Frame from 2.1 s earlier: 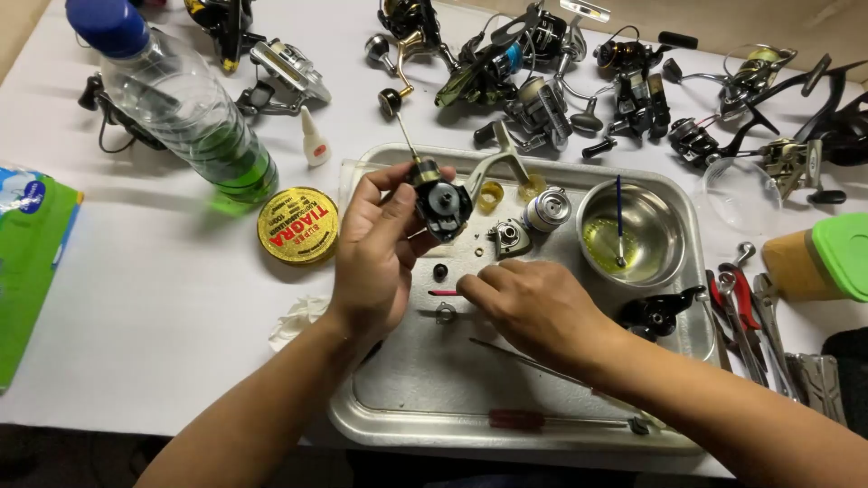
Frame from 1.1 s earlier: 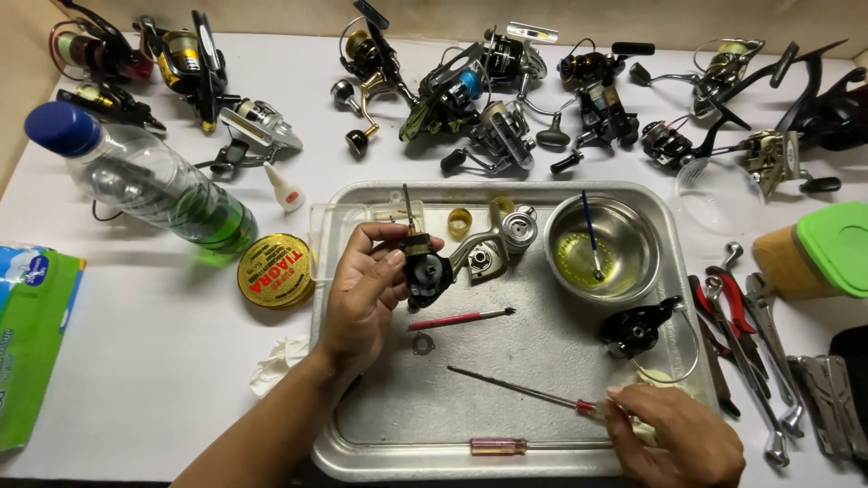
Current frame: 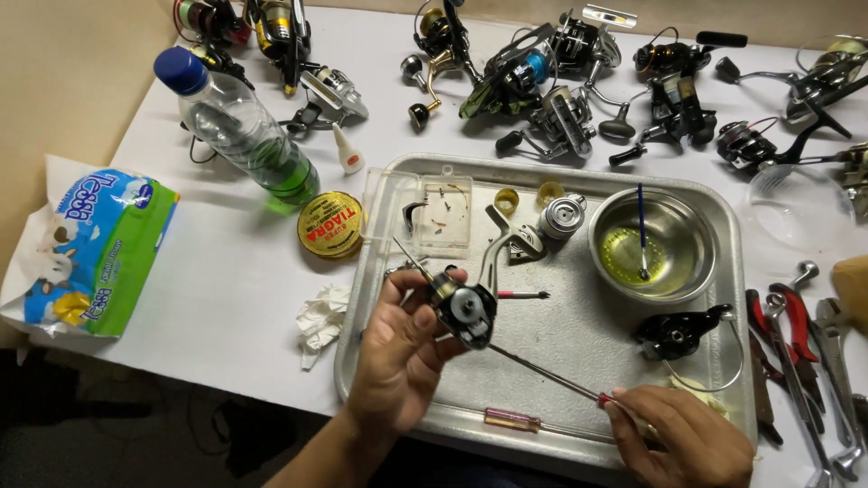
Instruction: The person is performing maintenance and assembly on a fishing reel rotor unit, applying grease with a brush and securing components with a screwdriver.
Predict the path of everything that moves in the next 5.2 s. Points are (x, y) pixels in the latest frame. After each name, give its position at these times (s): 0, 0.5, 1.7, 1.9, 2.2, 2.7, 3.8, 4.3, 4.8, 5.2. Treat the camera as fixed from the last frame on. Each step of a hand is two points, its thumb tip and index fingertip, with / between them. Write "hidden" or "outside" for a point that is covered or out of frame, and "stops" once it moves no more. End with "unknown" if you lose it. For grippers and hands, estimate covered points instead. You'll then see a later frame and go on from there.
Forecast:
open fishing reel body: (469, 309) (522, 364) (524, 364) (525, 363) (525, 362) (520, 356) (522, 359) (490, 351) (365, 318) (374, 317)
left hand: (430, 314)/(422, 285) (508, 390)/(476, 349) (522, 389)/(490, 351) (521, 386)/(489, 348) (498, 372)/(473, 336) (485, 360)/(466, 328) (488, 366)/(468, 331) (453, 353)/(443, 321) (325, 334)/(323, 292) (345, 335)/(330, 297)
right hand: (610, 396)/(618, 393) (604, 398)/(610, 392) (605, 395)/(611, 390) (606, 394)/(610, 389) (605, 395)/(612, 388) (604, 395)/(611, 390) (604, 395)/(611, 390) (602, 395)/(612, 388) (593, 393)/(599, 390) (534, 376)/(536, 360)

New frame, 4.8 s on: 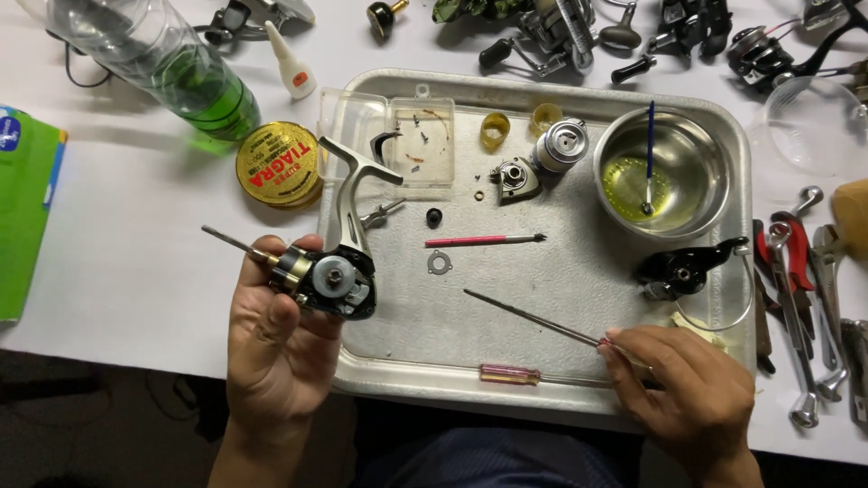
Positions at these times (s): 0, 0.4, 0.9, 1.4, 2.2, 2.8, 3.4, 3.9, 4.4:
open fishing reel body: (338, 278) (350, 275) (356, 291) (353, 291) (443, 294) (513, 312) stops
metal retainer ring plate: (438, 263) (438, 263) hidden hidden (562, 312) (573, 354) (550, 346) (546, 341) (525, 321)
left hand: (288, 303)/(279, 248) (314, 301)/(288, 253) (343, 320)/(301, 278) (338, 317)/(299, 272) (440, 324)/(392, 268) (525, 340)/(491, 296) (522, 343)/(502, 302) (519, 339)/(501, 301) (514, 341)/(499, 303)
right hand: (606, 342)/(614, 338) (547, 331)/(549, 313) (433, 258)/(438, 252) (430, 253)/(427, 254) (579, 317)/(570, 307) (601, 359)/(625, 347) (572, 351)/(586, 342) (569, 347)/(588, 337) (542, 324)/(558, 314)

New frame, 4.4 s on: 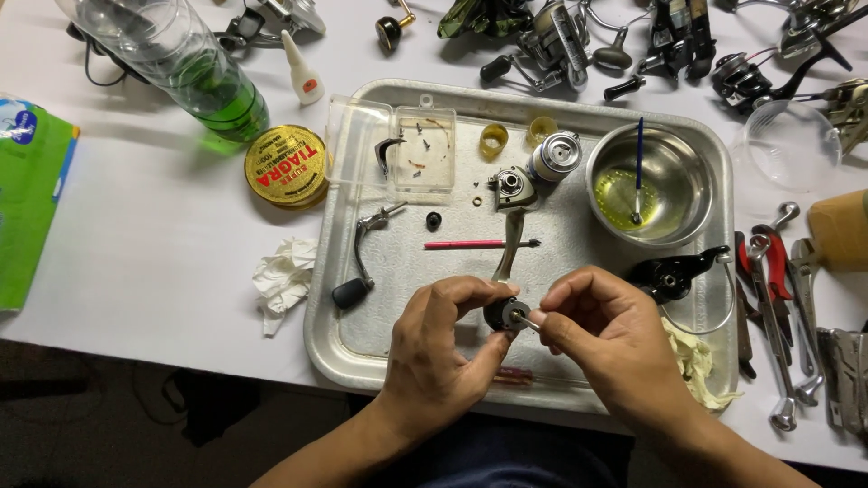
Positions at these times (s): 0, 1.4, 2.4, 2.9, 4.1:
open fishing reel body: (505, 309) (499, 303) (524, 316) (524, 312) (518, 307)
metal retainer ring plate: (515, 316) (482, 304) (478, 319) (480, 324) (518, 353)
left hand: (504, 332)/(491, 294) (499, 330)/(453, 284) (503, 349)/(452, 292) (508, 347)/(462, 294) (497, 342)/(519, 294)
right hand: (531, 318)/(546, 309) (503, 352)/(523, 286) (509, 364)/(531, 282) (508, 350)/(531, 285) (533, 343)/(513, 279)

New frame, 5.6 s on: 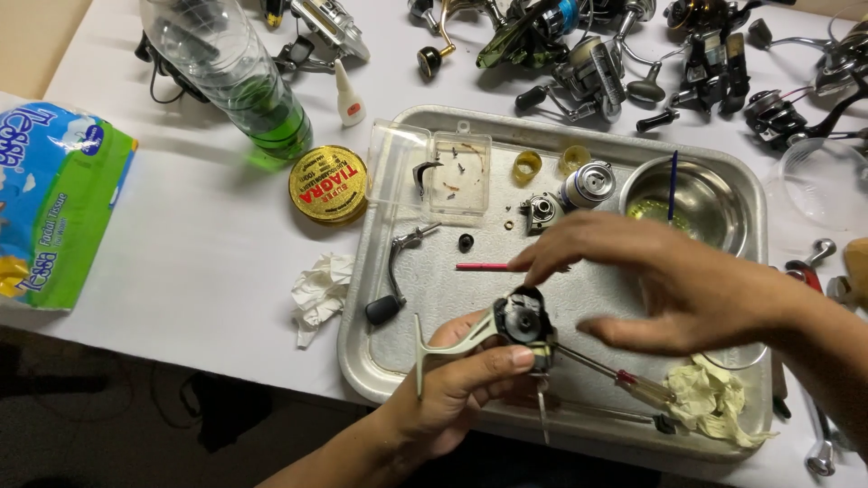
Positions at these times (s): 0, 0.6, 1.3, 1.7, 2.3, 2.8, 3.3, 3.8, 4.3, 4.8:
open fishing reel body: (521, 320) (433, 271) (427, 273) (428, 274) (453, 273) (525, 289) (547, 298) (545, 297) stops
metal retainer ring plate: (538, 370) (469, 301) (462, 300) (464, 301) (486, 304) (552, 327) (574, 337) stops
tiny screw: (460, 168) hidden hidden hidden hidden (593, 347) (582, 346) (578, 342) stops
left hand: (531, 355)/(534, 334) (452, 298)/(449, 276) (446, 296)/(439, 272) (446, 297)/(439, 275) (469, 296)/(468, 277) (538, 315)/(539, 305) (562, 323)/(564, 315) (559, 322)/(559, 311) (557, 322)/(555, 313) (562, 326)/(558, 306)
right hand: (576, 325)/(525, 282) (457, 182)/(469, 163) (463, 162)/(468, 152) (448, 160)/(459, 155) (509, 204)/(510, 205) (611, 353)/(604, 349) (597, 349)/(591, 345) (597, 342)/(592, 342) (596, 339)/(594, 340) (590, 338)/(588, 338)

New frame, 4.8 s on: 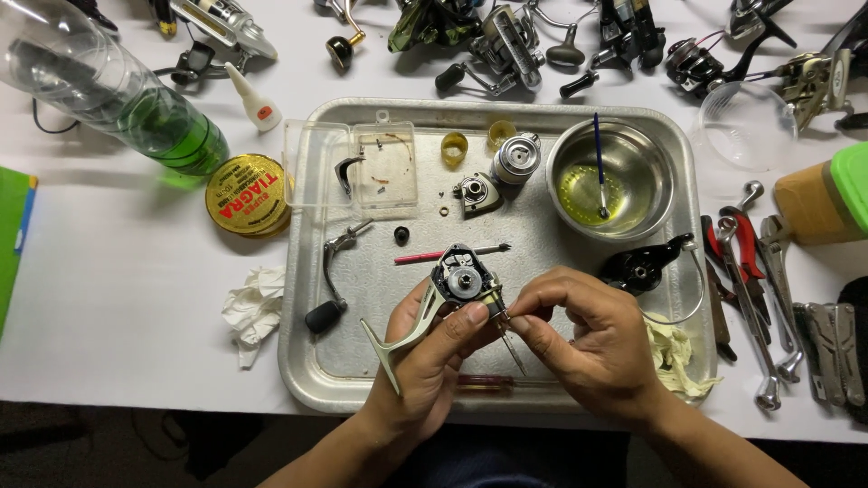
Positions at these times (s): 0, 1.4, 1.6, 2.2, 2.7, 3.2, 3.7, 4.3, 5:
open fishing reel body: (461, 281) (369, 259) (379, 261) (382, 259) (396, 261) (392, 264) (392, 266) stops
metal retainer ring plate: (498, 316) (410, 287) (418, 288) (427, 279) (440, 283) (439, 284) (438, 286) (440, 284) (443, 290)
long screwdriver with red and clear handle: hidden (538, 336) (540, 342) (592, 359) (573, 357) (568, 359) stops
tiny screw: (507, 319) (418, 286) (425, 287) (434, 277) (447, 281) (444, 286) (444, 287) (445, 279) (449, 287)
left hand: (484, 307)/(482, 287) (390, 282)/(388, 261) (398, 282)/(393, 258) (409, 276)/(401, 263) (423, 280)/(414, 269) (420, 285)/(405, 264) (418, 285)/(403, 266) (421, 284)/(403, 263) (426, 291)/(411, 273)
right hand: (515, 316)/(515, 316) (559, 347)/(577, 340) (569, 356)/(590, 354) (630, 399)/(644, 376) (616, 387)/(627, 376) (598, 389)/(611, 377) (604, 386)/(612, 381) (595, 388)/(628, 383) (587, 385)/(603, 378)

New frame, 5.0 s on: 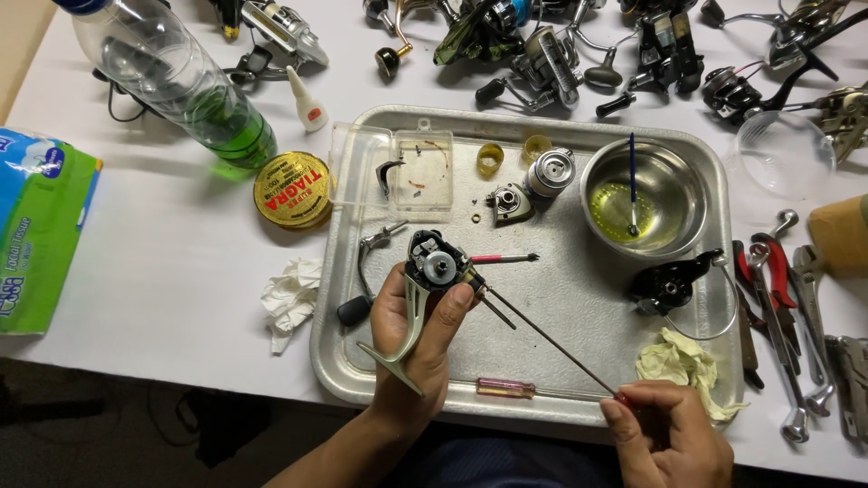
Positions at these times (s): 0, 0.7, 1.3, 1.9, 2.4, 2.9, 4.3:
long screwdriver with red and clear handle: (590, 374) (592, 375) (595, 377) (597, 377) (597, 380) (597, 374) (600, 352)
left hand: (464, 289)/(450, 272) (469, 293)/(457, 276) (471, 293)/(457, 277) (472, 293)/(458, 278) (478, 299)/(463, 284) (473, 296)/(456, 279) (466, 281)/(453, 272)
right hand: (611, 397)/(627, 392) (617, 394)/(622, 393) (617, 395)/(617, 400) (612, 397)/(636, 400) (628, 402)/(631, 398) (618, 396)/(629, 396) (632, 379)/(639, 369)

